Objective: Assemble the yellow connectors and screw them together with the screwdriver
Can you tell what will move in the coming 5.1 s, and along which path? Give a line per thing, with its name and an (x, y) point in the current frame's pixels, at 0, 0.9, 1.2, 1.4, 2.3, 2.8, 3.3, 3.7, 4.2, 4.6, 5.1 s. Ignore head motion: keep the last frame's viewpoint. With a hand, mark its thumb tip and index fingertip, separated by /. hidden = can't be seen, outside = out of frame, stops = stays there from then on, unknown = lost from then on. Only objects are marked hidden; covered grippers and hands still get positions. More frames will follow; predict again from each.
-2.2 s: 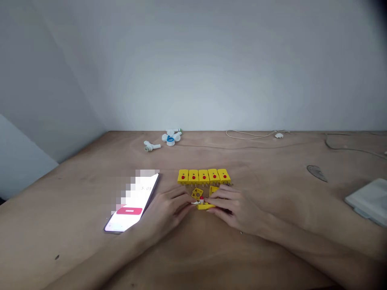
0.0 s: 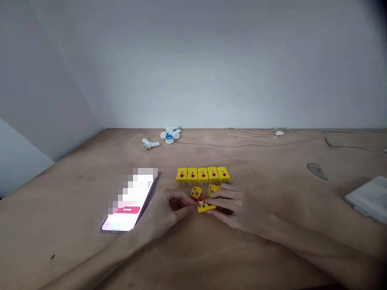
left hand: (196, 207)/(198, 212) (194, 210)/(200, 218) (195, 212)/(199, 222) (193, 211)/(200, 223) (190, 212)/(201, 218) (197, 216)/(206, 213) (199, 218)/(207, 215) (197, 217)/(206, 216) (198, 214)/(205, 213) (195, 213)/(202, 216) (195, 214)/(200, 217)
right hand: (210, 211)/(205, 205) (210, 215)/(206, 207) (210, 216)/(206, 209) (208, 217)/(207, 209) (209, 218)/(207, 216) (218, 204)/(212, 203) (218, 199)/(214, 201) (217, 202)/(213, 206) (217, 199)/(215, 203) (219, 195)/(216, 200) (221, 187)/(218, 191)

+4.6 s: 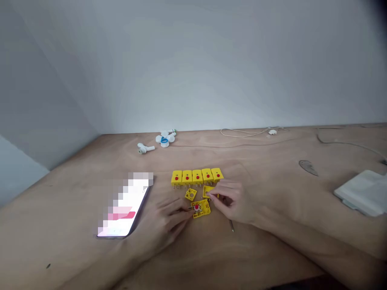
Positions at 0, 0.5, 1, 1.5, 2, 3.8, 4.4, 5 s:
left hand: (189, 215)/(197, 217) (189, 215)/(195, 219) (190, 215)/(196, 217) (189, 216)/(196, 219) (188, 217)/(197, 217) (192, 209)/(196, 183) (196, 203)/(194, 178) (197, 200)/(196, 177)
right hand: (212, 196)/(210, 201) (214, 188)/(213, 192) (218, 200)/(216, 203) (220, 200)/(220, 204) (221, 199)/(216, 201) (216, 186)/(213, 185) (215, 182)/(211, 181) (214, 183)/(211, 183)

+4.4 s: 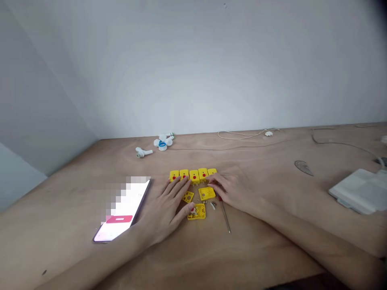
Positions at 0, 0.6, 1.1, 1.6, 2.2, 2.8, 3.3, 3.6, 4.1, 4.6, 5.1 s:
left hand: (193, 205)/(191, 181) (194, 203)/(194, 180) (191, 211)/(194, 204) (189, 220)/(194, 216) (190, 217)/(194, 219) (190, 215)/(199, 219) stops
right hand: (212, 185)/(209, 184) (211, 185)/(209, 185) (210, 190)/(210, 190) (211, 190)/(205, 188) (209, 194)/(204, 191) (203, 210)/(200, 212) (202, 211)/(201, 212) (205, 212)/(199, 214) (214, 218)/(198, 215) (216, 214)/(204, 216) (216, 216)/(203, 218)

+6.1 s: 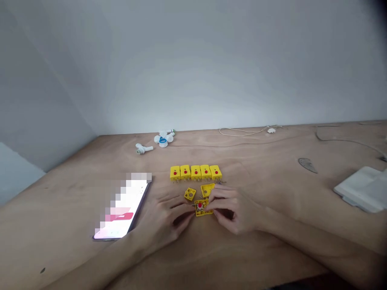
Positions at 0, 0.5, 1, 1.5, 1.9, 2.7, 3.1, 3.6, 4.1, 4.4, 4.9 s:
left hand: (192, 212)/(198, 212) (191, 211)/(198, 213) (191, 212)/(199, 215) (192, 212)/(198, 218) (192, 211)/(195, 219) (187, 217)/(200, 213) (187, 216)/(199, 213) (187, 216)/(199, 212) (190, 219)/(199, 214) (185, 214)/(196, 211) (181, 209)/(195, 202)
right hand: (217, 212)/(207, 217) (217, 211)/(207, 216) (216, 211)/(207, 216) (216, 211)/(207, 215) (216, 212)/(207, 216) (215, 211)/(207, 216) (215, 210)/(206, 215) (215, 211)/(206, 215) (214, 214)/(206, 214) (208, 218)/(203, 210) (209, 209)/(204, 206)

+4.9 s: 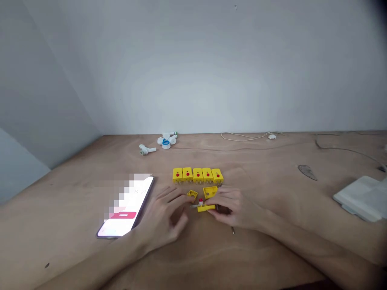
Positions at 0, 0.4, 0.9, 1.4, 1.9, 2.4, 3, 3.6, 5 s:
left hand: (184, 211)/(197, 204) (188, 214)/(197, 208) (194, 209)/(199, 207) (193, 210)/(201, 207) (193, 211)/(201, 212) (192, 213)/(200, 215) (192, 212)/(200, 218) (192, 214)/(198, 221) (192, 217)/(200, 218)
right hand: (210, 211)/(206, 208) (211, 211)/(207, 208) (211, 212)/(206, 208) (211, 215)/(207, 211) (210, 216)/(205, 212) (211, 217)/(206, 213) (211, 218)/(207, 216) stops

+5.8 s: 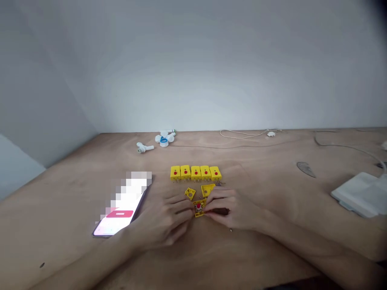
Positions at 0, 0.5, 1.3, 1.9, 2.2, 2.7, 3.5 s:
right hand: (207, 215)/(204, 216) (207, 214)/(203, 215) (213, 202)/(208, 203) (216, 200)/(209, 201) (214, 201)/(206, 201) (214, 201)/(209, 202) (210, 199)/(209, 200)

